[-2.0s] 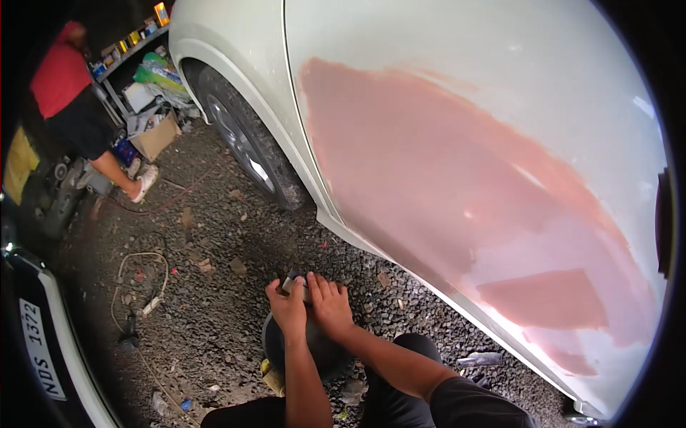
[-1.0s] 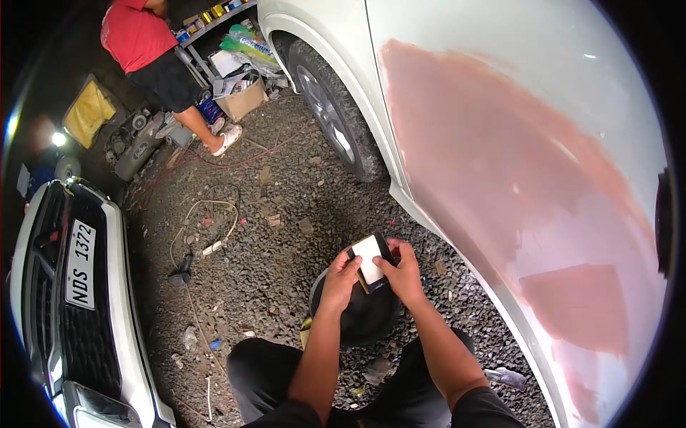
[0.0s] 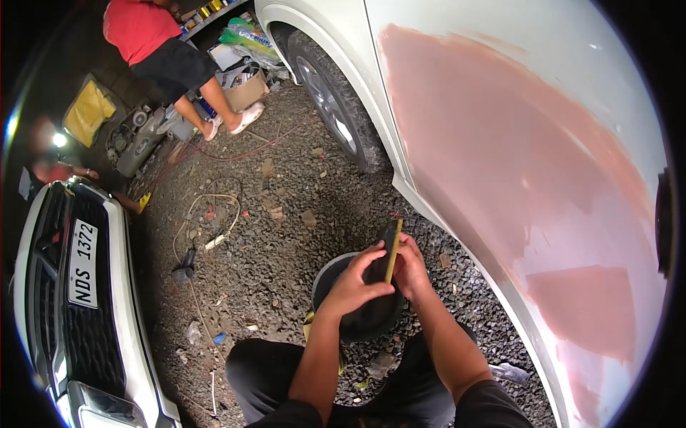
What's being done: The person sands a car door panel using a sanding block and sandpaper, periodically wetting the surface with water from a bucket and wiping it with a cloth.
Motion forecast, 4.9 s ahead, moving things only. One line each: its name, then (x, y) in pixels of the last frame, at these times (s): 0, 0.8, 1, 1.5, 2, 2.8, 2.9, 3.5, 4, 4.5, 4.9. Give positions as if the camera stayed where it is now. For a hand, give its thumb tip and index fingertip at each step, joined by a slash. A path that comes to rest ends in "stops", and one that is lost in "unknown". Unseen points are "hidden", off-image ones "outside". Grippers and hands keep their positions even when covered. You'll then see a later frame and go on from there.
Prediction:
white sanding block with black sandpaper: (385, 258) (364, 255) (369, 255) (370, 256) (349, 255) (361, 186) (364, 172) (382, 48) (533, 91) (502, 63) (408, 26)
left hand: (390, 289)/(384, 251) (347, 254)/(353, 248) (353, 254)/(361, 247) (365, 259)/(365, 249) (345, 252)/(334, 248) (356, 309)/(356, 307) (353, 309)/(354, 307) (356, 259)/(359, 253) (338, 252)/(339, 247) (347, 250)/(347, 239) (348, 252)/(351, 241)
right hand: (396, 243)/(392, 234) (362, 272)/(372, 239) (367, 273)/(378, 240) (372, 274)/(380, 239) (354, 276)/(360, 241) (368, 284)/(372, 288) (357, 293)/(364, 294) (402, 76)/(377, 55) (571, 139)/(522, 95) (532, 92)/(487, 68) (437, 38)/(403, 39)

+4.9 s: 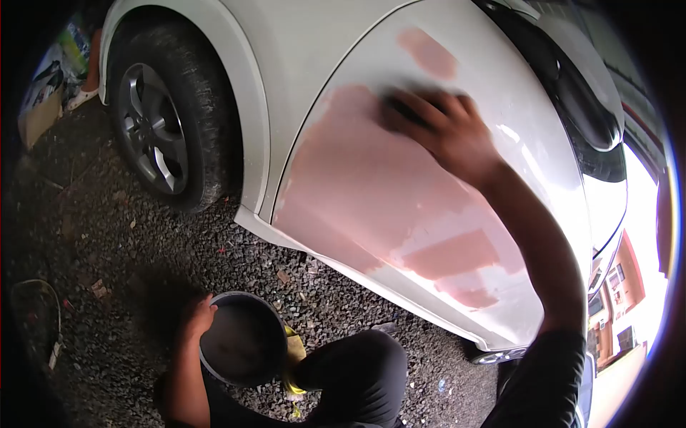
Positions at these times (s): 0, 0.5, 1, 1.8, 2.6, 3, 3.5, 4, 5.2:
white sanding block with black sandpaper: (405, 110) (413, 126) (411, 124) (419, 121) (416, 118) (416, 112) (405, 100) (413, 128) (388, 113)
left hand: (215, 306)/(208, 294) (215, 306)/(208, 293) (206, 291)/(200, 282) (204, 287)/(201, 282) (201, 286)/(198, 281) (204, 289)/(202, 284) (202, 288)/(200, 282) stops
right hand: (425, 130)/(397, 117) (426, 145)/(405, 128) (423, 141)/(401, 127) (420, 137)/(403, 120) (423, 132)/(397, 115) (425, 132)/(400, 113) (413, 122)/(387, 104) (435, 147)/(407, 134) (412, 129)/(384, 116)

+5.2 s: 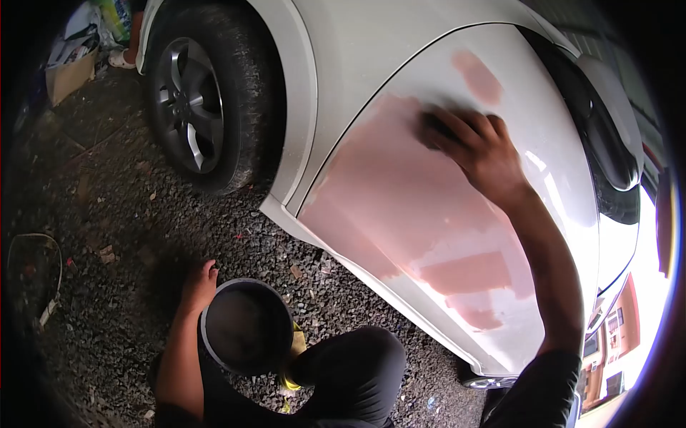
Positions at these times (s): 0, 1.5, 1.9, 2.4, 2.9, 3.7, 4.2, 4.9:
white sanding block with black sandpaper: (436, 127) (445, 138) (450, 137) (403, 101) (441, 134) (460, 138) (447, 123) (456, 133)
left hand: (214, 271)/(212, 263) (225, 275)/(218, 265) (216, 270)/(210, 260) (215, 268)/(211, 258) (219, 264)/(215, 254) (220, 263)/(216, 253) (208, 261)/(204, 251) (214, 265)/(211, 255)
right hand: (456, 147)/(432, 130) (455, 158)/(438, 138) (471, 162)/(446, 142) (428, 125)/(399, 108) (458, 153)/(433, 134) (458, 159)/(446, 134) (446, 146)/(434, 120) (453, 151)/(440, 125)

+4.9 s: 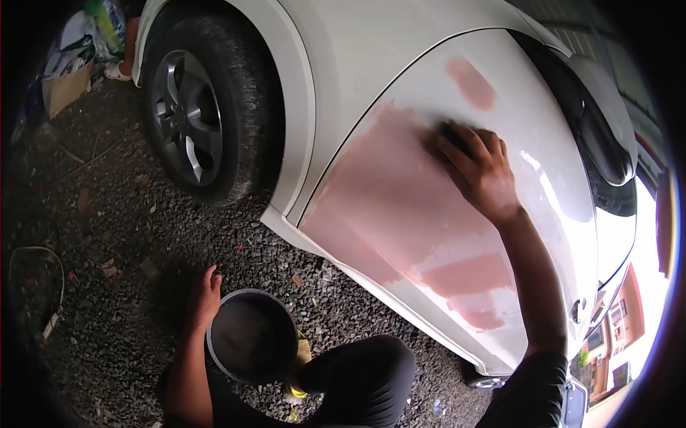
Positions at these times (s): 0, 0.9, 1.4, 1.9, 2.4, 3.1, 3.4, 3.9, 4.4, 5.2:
white sanding block with black sandpaper: (451, 140) (445, 134) (417, 107) (413, 109) (414, 106) (498, 192) (418, 106) (363, 288) (394, 242) (451, 143)
left hand: (218, 277)/(214, 267) (213, 277)/(209, 268) (217, 278)/(213, 270) (222, 283)/(218, 272) (219, 276)/(215, 266) (201, 270)/(196, 261) (221, 278)/(215, 268) (241, 341)/(239, 339) (240, 336)/(240, 325) (232, 300)/(220, 290)
right hand: (449, 157)/(436, 134) (449, 157)/(435, 134) (426, 131)/(407, 110) (422, 132)/(406, 113) (420, 128)/(406, 105) (493, 205)/(490, 185) (435, 136)/(422, 112) (366, 301)/(362, 295) (243, 357)/(236, 348) (455, 169)/(444, 146)

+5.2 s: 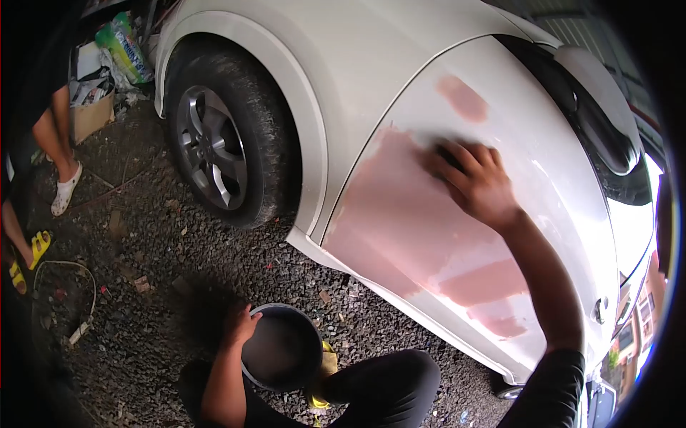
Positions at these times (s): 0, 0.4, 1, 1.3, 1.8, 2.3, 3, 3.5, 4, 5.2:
white sanding block with black sandpaper: (447, 157) (421, 139) (467, 175) (427, 144) (431, 143) (440, 142) (513, 219) (479, 182) (458, 161) (319, 328)
left hand: (260, 314)/(249, 305) (259, 314)/(249, 304) (260, 314)/(251, 305) (260, 313)/(251, 304) (259, 312)/(252, 305) (259, 312)/(250, 306) (257, 315)/(247, 308) (256, 314)/(247, 307) (259, 314)/(251, 309) (272, 353)/(271, 349)
right hand: (454, 181)/(441, 161) (430, 161)/(414, 140) (469, 190)/(458, 172) (437, 164)/(424, 144) (442, 161)/(429, 142) (455, 166)/(441, 141) (513, 238)/(509, 220) (484, 203)/(475, 184) (469, 183)/(454, 166) (325, 347)/(315, 329)

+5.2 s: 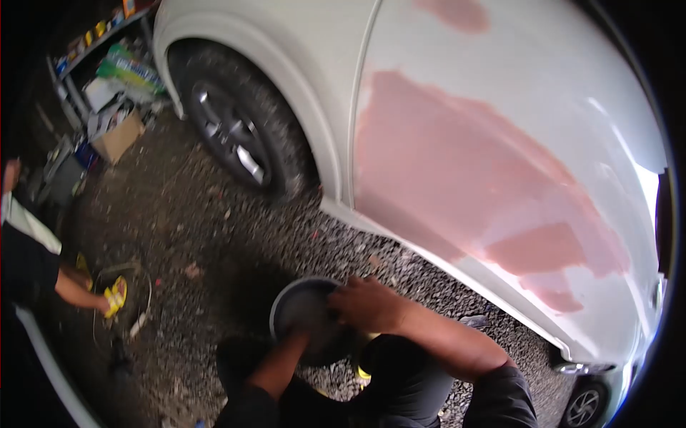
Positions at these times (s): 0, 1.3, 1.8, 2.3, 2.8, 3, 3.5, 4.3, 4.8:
white sanding block with black sandpaper: (339, 305) (387, 313) (440, 328) (534, 345) (500, 357) (532, 280) (615, 228) (631, 263) (625, 275)
dark gray cloth: hidden (327, 288) (293, 213) (601, 171) hidden hidden hidden hidden hidden
left hand: (318, 323)/(317, 320) (339, 326)/(336, 316) (340, 220)/(265, 208) (618, 187)/(588, 152) unknown
right hand: (342, 325)/(335, 306) (370, 299)/(369, 302) (317, 245)/(307, 258) (560, 335)/(541, 333) (524, 363)/(503, 357) (549, 275)/(522, 295) (620, 220)/(617, 245) (632, 259)/(628, 272) (626, 269)/(622, 280)

